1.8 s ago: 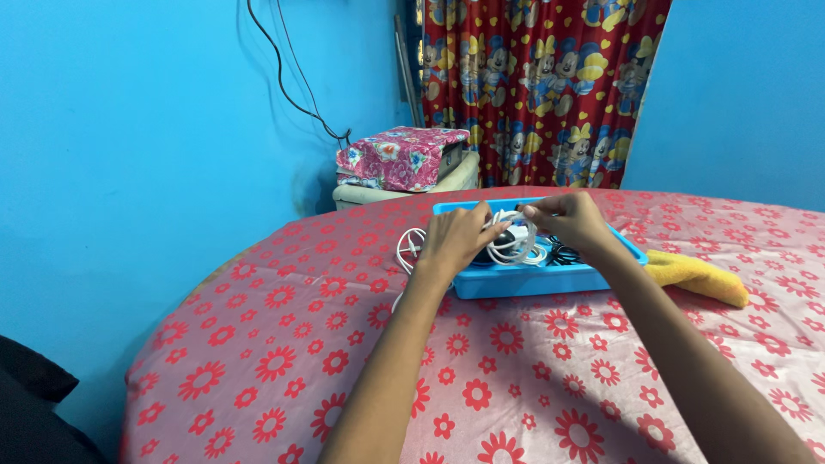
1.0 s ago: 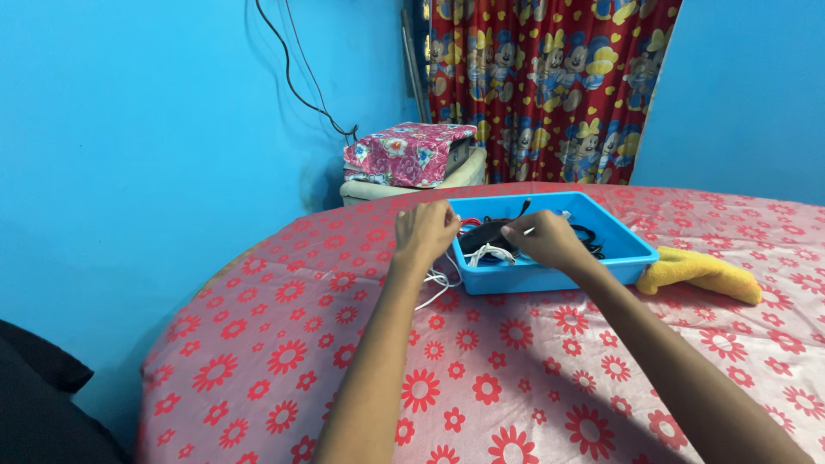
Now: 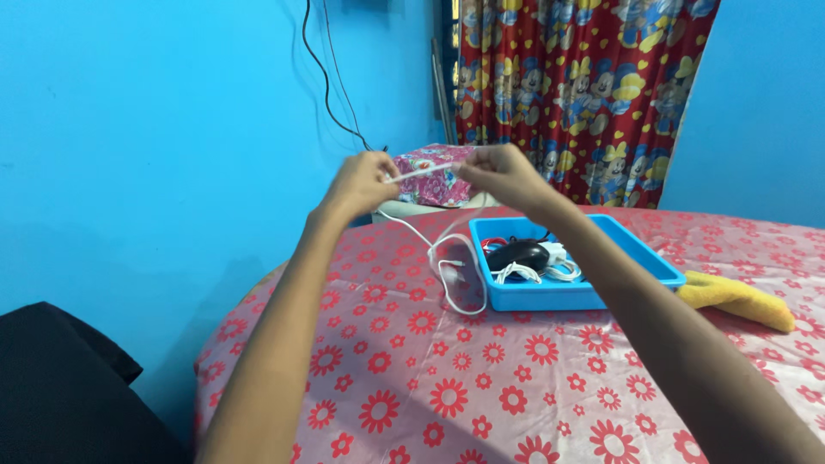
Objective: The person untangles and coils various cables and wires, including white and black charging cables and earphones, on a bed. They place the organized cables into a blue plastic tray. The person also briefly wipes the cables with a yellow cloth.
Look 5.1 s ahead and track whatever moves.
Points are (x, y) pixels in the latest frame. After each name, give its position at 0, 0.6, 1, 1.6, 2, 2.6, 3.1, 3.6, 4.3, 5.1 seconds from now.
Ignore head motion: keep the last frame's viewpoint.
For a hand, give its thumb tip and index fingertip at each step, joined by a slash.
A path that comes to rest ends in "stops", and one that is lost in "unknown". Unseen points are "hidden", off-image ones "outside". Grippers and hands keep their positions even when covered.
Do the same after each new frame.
white charging cable: (445, 245) (502, 163) (391, 232) (601, 213) (590, 200) (562, 228) (593, 212) (586, 187) (493, 185) (489, 148)
left hand: (400, 188)/(398, 179) (411, 105)/(412, 110) (432, 133)/(414, 132) (513, 138)/(491, 79) (541, 139)/(541, 157) (490, 57)/(517, 56) (455, 104)/(473, 106) (514, 103)/(543, 101) (458, 102)/(480, 108) (477, 97)/(507, 93)
right hand: (455, 169)/(459, 176) (517, 104)/(533, 104) (575, 86)/(579, 74) (570, 72)/(560, 79) (560, 59)/(547, 56) (518, 172)/(512, 157) (545, 158)/(551, 177) (527, 19)/(537, 28) (488, 205)/(488, 204) (502, 184)/(493, 185)

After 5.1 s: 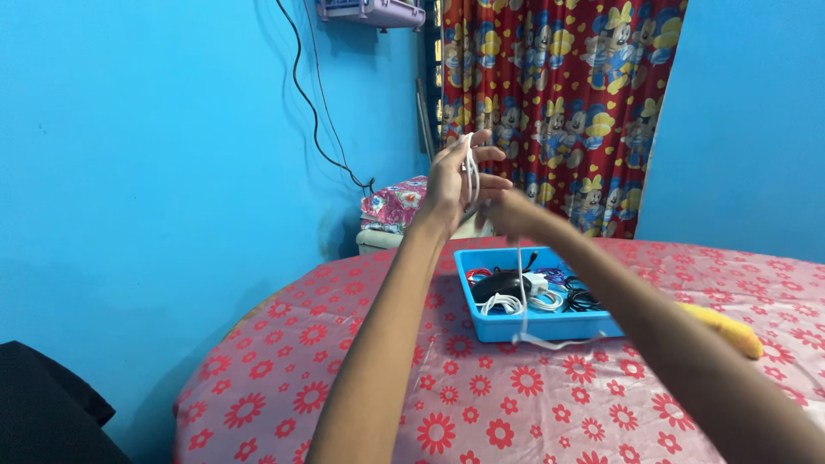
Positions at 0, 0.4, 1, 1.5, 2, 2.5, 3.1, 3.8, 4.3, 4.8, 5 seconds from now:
white charging cable: (472, 183) (448, 194) (481, 189) (468, 189) (504, 201) (535, 239) (526, 261) (522, 255) (512, 251) (522, 242) (519, 244)
left hand: (458, 138)/(486, 134) (436, 155)/(448, 156) (474, 158)/(503, 159) (456, 144)/(476, 144) (509, 164)/(531, 176) (525, 199)/(525, 230) (512, 229)/(519, 252) (504, 228)/(516, 248) (494, 225)/(505, 248) (498, 221)/(513, 239) (497, 221)/(511, 242)
right hand: (486, 216)/(477, 217) (468, 252)/(476, 262) (486, 133)/(499, 138) (473, 243)/(472, 242) (524, 170)/(537, 159) (536, 201)/(544, 203) (542, 242)/(535, 236) (540, 257)/(538, 245) (552, 229)/(539, 245) (543, 258)/(538, 247) (543, 248)/(532, 241)

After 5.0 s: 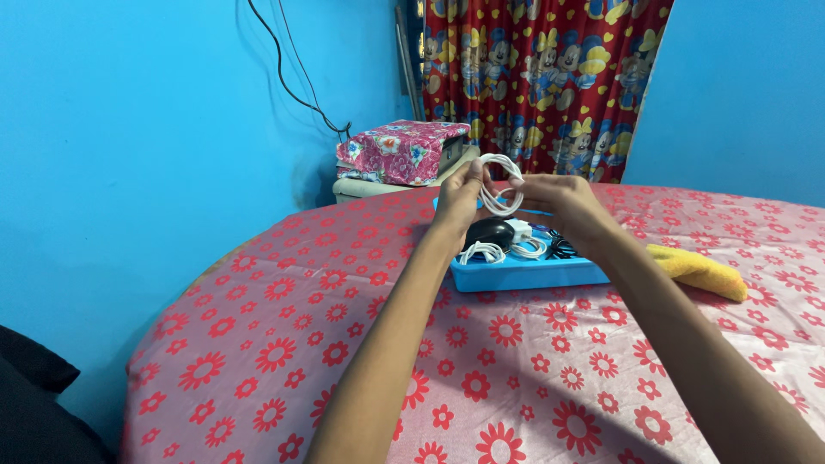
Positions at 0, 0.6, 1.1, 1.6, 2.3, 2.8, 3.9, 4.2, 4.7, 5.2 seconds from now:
white charging cable: (499, 183) (505, 186) (499, 185) (468, 174) (491, 175) (493, 184) (488, 186) (497, 186) (503, 196) (486, 206)
left hand: (476, 159)/(491, 182) (478, 163)/(492, 188) (473, 161)/(486, 185) (442, 154)/(457, 173) (466, 158)/(480, 176) (466, 162)/(481, 180) (461, 166)/(479, 182) (484, 176)/(496, 191) (493, 188)/(510, 186) (476, 189)/(490, 193)
right hand: (525, 186)/(513, 180) (526, 185)/(526, 169) (520, 191)/(516, 177) (533, 177)/(525, 179) (513, 183)/(515, 179) (515, 207)/(507, 202) (514, 196)/(507, 185) (529, 197)/(525, 181) (526, 193)/(531, 179) (639, 239)/(655, 209)

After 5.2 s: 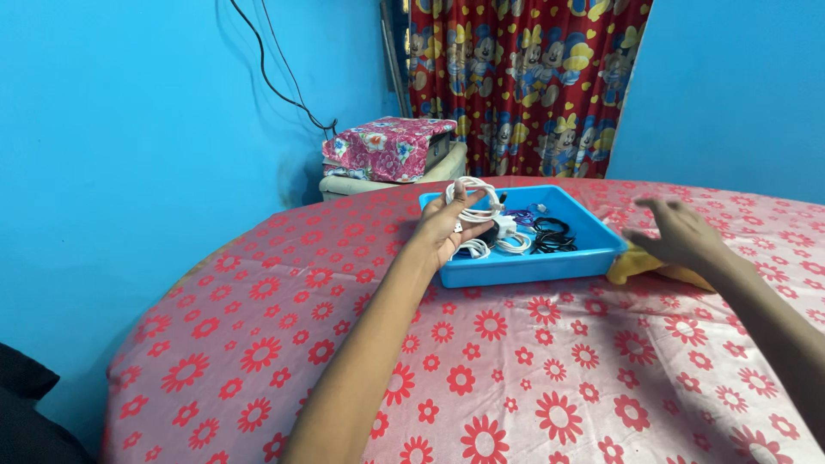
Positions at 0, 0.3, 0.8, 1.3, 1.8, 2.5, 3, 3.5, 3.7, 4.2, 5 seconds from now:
white charging cable: (473, 201) (477, 204) (479, 201) (435, 195) (445, 189) (461, 177) (510, 199) (520, 209) (533, 232) (523, 244) (460, 242)
yellow cloth: (657, 267) (645, 266) (527, 130) (463, 189) (468, 159) (661, 196) (731, 270) stops
blue plastic tray: (522, 238) (522, 238) (522, 238) (522, 238) (522, 238) (522, 238) (522, 238) (522, 238) (522, 238) (522, 238) (474, 233)
left hand: (463, 184)/(477, 188) (449, 180)/(476, 186) (469, 177)/(494, 184) (437, 162)/(458, 165) (441, 161)/(461, 163) (436, 157)/(458, 158) (476, 182)/(496, 183) (481, 190)/(490, 207) (460, 200)/(466, 213) (461, 242)/(446, 219) (394, 239)/(387, 221)
right hand: (624, 232)/(639, 202) (648, 274)/(645, 253) (542, 158)/(540, 123) (477, 213)/(467, 187) (469, 172)/(469, 147) (661, 205)/(663, 181) (573, 192)/(570, 184) (540, 217)/(538, 203) (557, 236)/(552, 219) (541, 242)/(534, 237) (556, 238)/(555, 240)

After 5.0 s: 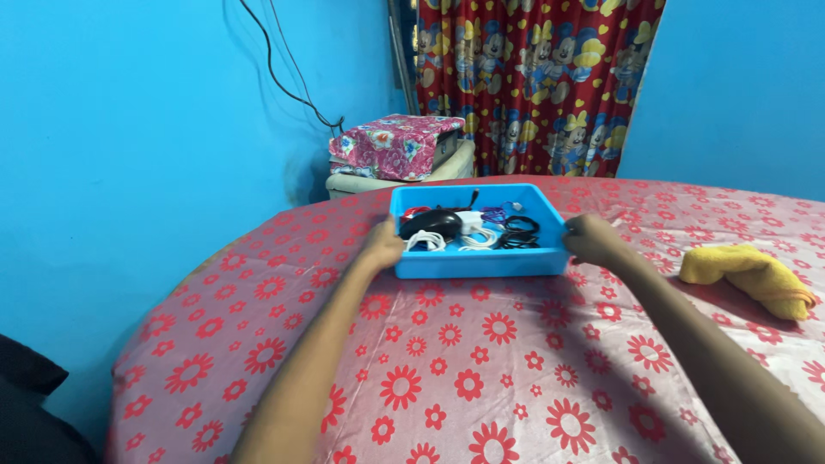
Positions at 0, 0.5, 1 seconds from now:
yellow cloth: (749, 273) (749, 273) (689, 270)
blue plastic tray: (480, 232) (445, 233) (445, 233)
left hand: (399, 238)/(392, 219) (355, 240)/(352, 215) (361, 239)/(355, 217)
right hand: (565, 238)/(564, 240) (589, 227)/(599, 208) (679, 273)/(682, 260)

